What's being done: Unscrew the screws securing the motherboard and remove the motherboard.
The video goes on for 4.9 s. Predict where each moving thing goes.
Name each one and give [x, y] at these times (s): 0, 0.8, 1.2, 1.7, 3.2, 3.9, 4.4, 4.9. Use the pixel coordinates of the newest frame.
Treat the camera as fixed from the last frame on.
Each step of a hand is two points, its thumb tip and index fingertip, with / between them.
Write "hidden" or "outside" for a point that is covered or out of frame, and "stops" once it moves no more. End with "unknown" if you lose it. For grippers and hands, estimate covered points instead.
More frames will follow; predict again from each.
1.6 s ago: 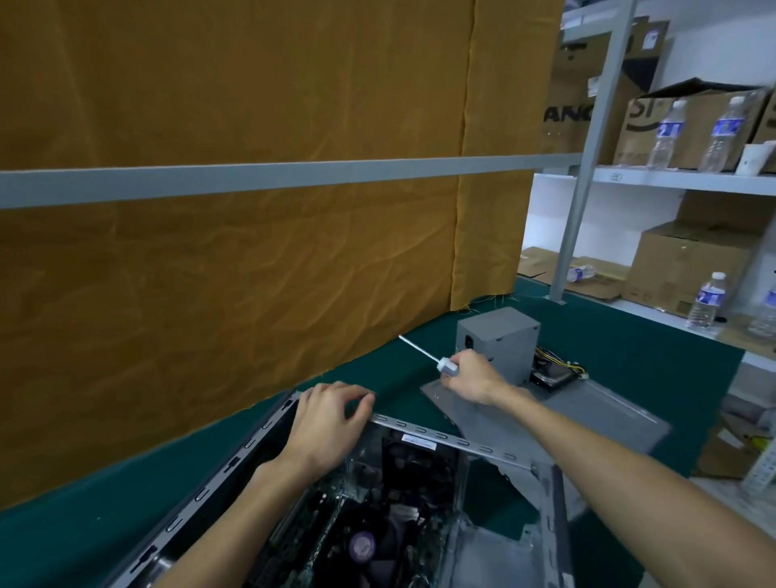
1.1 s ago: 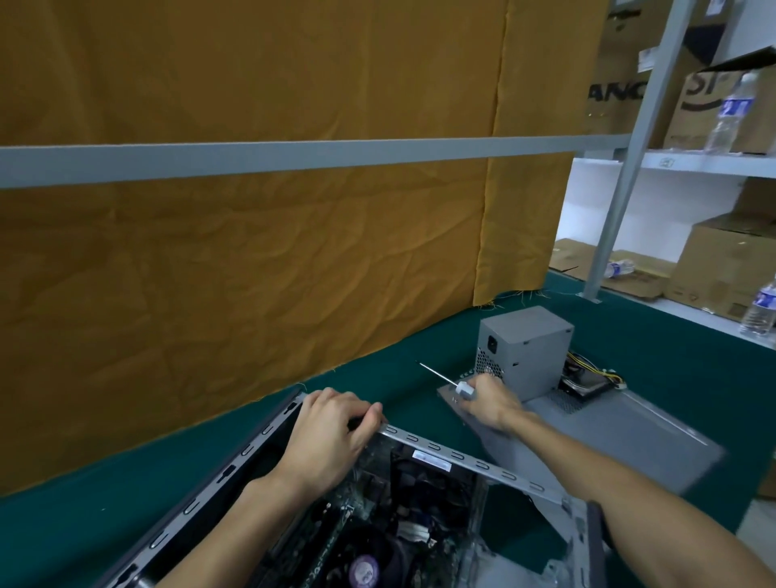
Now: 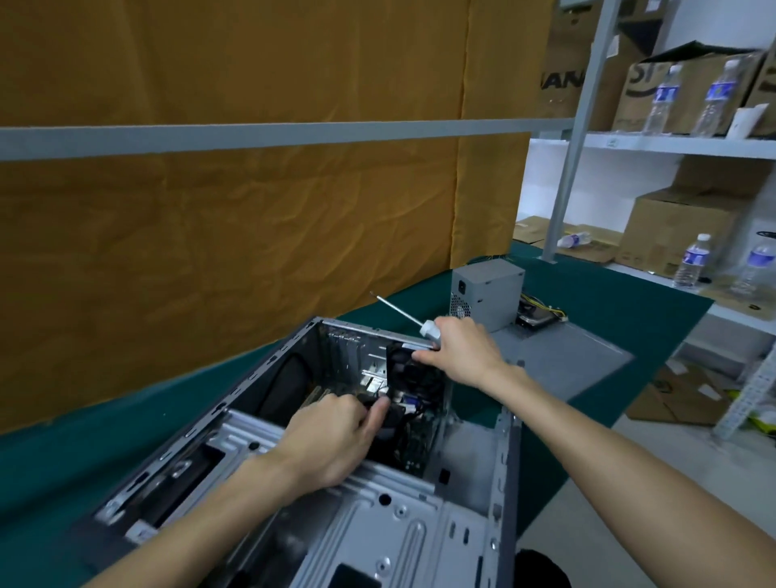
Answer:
gray and white screwdriver: [428, 329] [426, 345] [439, 358] [448, 334] [431, 362] [429, 375] [438, 392] [430, 377]
open computer case: [327, 479] [311, 466] [309, 442] stops
left hand: [389, 393]/[344, 441] [338, 367]/[302, 400] [400, 348]/[408, 318] [427, 393]/[424, 392] [429, 416]/[425, 409] [423, 425]/[420, 403] stops
right hand: [412, 352]/[437, 346] [429, 355]/[444, 359] [424, 374]/[461, 380] [433, 332]/[451, 309] [412, 367]/[418, 336] [430, 374]/[416, 370] [421, 371]/[427, 345] [429, 379]/[416, 367]

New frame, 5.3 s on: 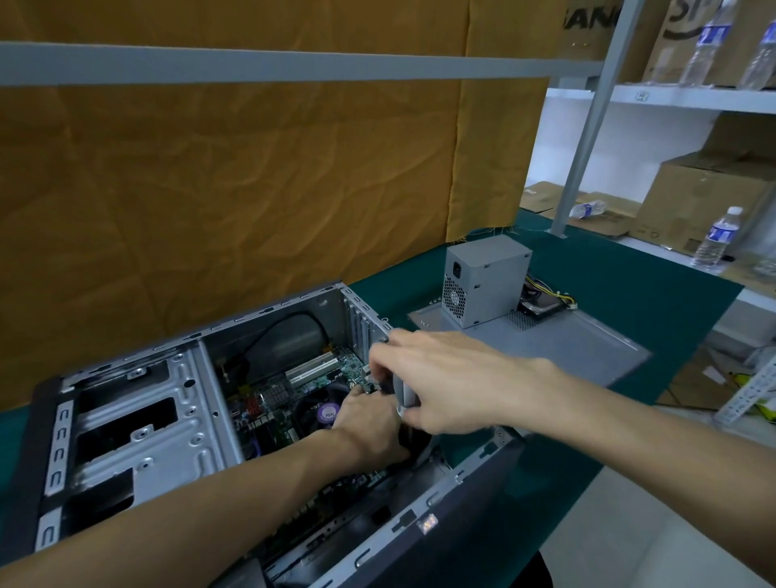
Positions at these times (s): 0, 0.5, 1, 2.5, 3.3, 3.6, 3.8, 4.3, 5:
gray and white screwdriver: [406, 400] [410, 415] [414, 411] [409, 407] [460, 336] [438, 287] [386, 280] [397, 316] [389, 319]
left hand: [406, 435]/[401, 418] [402, 437]/[399, 416] [407, 436]/[399, 416] [404, 431]/[398, 418] [407, 437]/[394, 432] [404, 438]/[391, 436] [404, 439]/[391, 439] [402, 441]/[394, 439] [401, 443]/[397, 443]
right hand: [399, 401]/[386, 373] [393, 387]/[396, 364] [406, 402]/[398, 368] [410, 401]/[375, 377] [441, 320]/[462, 318] [451, 275]/[441, 298] [392, 271]/[385, 285] [392, 310]/[387, 304] [384, 314]/[385, 304]

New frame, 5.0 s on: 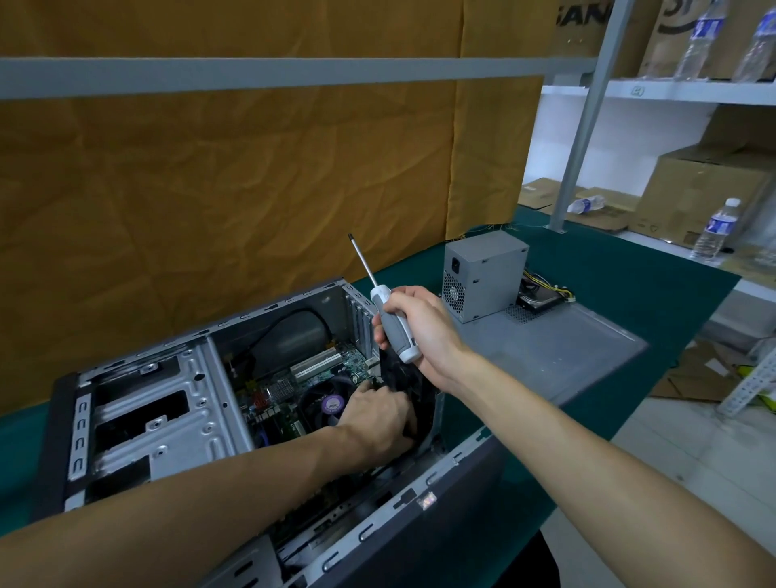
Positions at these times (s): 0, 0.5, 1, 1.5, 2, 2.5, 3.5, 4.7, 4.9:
gray and white screwdriver: [388, 310] [398, 304] [371, 308] [447, 307] [446, 310] [463, 326] [477, 334] stops
open computer case: [269, 449] [269, 449] [269, 449] [269, 449] [269, 449] [269, 449] [293, 445] [255, 450] [256, 453]
left hand: [403, 432]/[399, 433] [410, 401]/[407, 407] [350, 326]/[362, 333] [317, 311]/[307, 280] [315, 318]/[307, 285] [315, 323]/[306, 285] [268, 345]/[231, 387] [312, 378]/[306, 385] [311, 372]/[300, 367]
right hand: [384, 307]/[385, 298] [381, 306]/[375, 302] [354, 326]/[360, 332] [447, 318]/[450, 326] [443, 320]/[443, 320] [463, 328]/[466, 319] [392, 331]/[372, 282] [348, 320]/[378, 326] [328, 320]/[362, 325]

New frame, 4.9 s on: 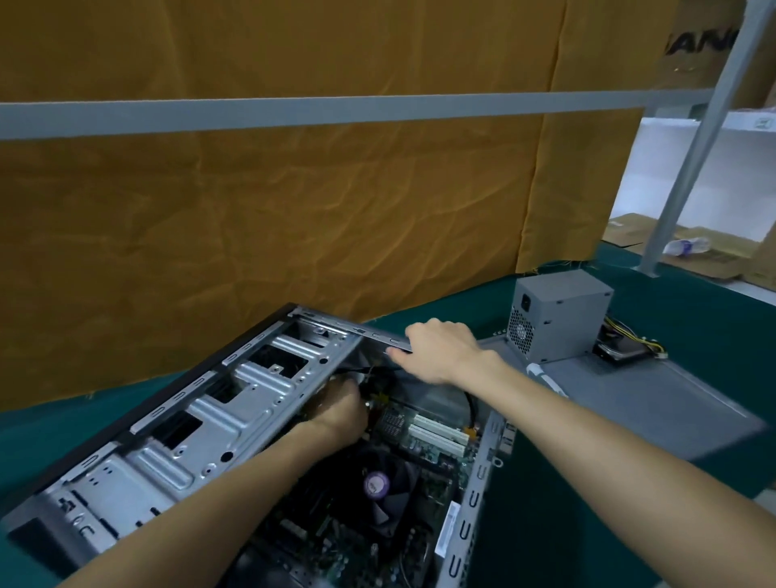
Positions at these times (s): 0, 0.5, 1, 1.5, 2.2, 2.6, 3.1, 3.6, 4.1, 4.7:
left hand: [365, 395]/[355, 387] [361, 387]/[359, 386] [359, 383]/[363, 392] [351, 387]/[360, 398] [354, 381]/[365, 390] [358, 381]/[366, 397] [358, 381]/[367, 398] [356, 382]/[364, 392] stops

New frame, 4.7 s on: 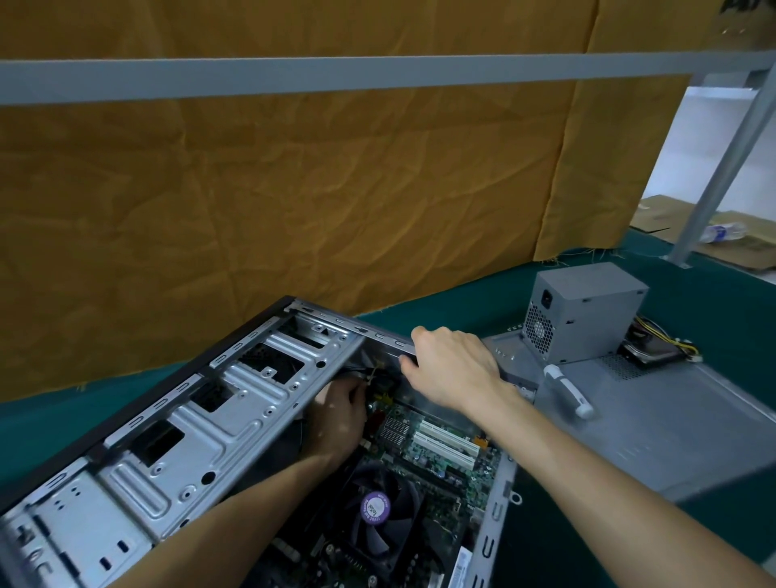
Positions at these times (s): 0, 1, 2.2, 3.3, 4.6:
black cable with white tag: hidden [351, 414] [337, 450] [264, 428] [310, 353]
left hand: [359, 384]/[368, 393] [353, 412]/[358, 427] [327, 478]/[340, 459] [287, 322]/[275, 309] [377, 379]/[376, 377]
right hand: [401, 348]/[424, 351] [349, 423]/[349, 422] [378, 402]/[382, 385] [383, 349]/[433, 361] [376, 326]/[415, 345]

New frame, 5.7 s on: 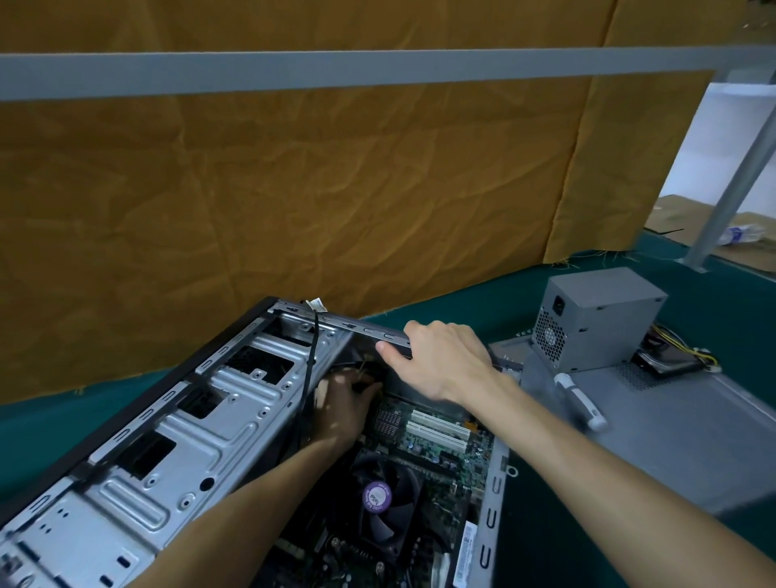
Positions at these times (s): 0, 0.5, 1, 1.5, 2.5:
open computer case: [297, 463] [294, 465] [276, 494] [269, 497] [270, 498]
left hand: [377, 383]/[378, 383] [369, 391]/[359, 381] [440, 534]/[403, 440] [428, 520]/[400, 445] [387, 509]/[375, 431]
right hand: [381, 337]/[417, 346] [377, 339]/[419, 353] [457, 368]/[479, 353] [489, 480]/[457, 516] [448, 470]/[531, 383]

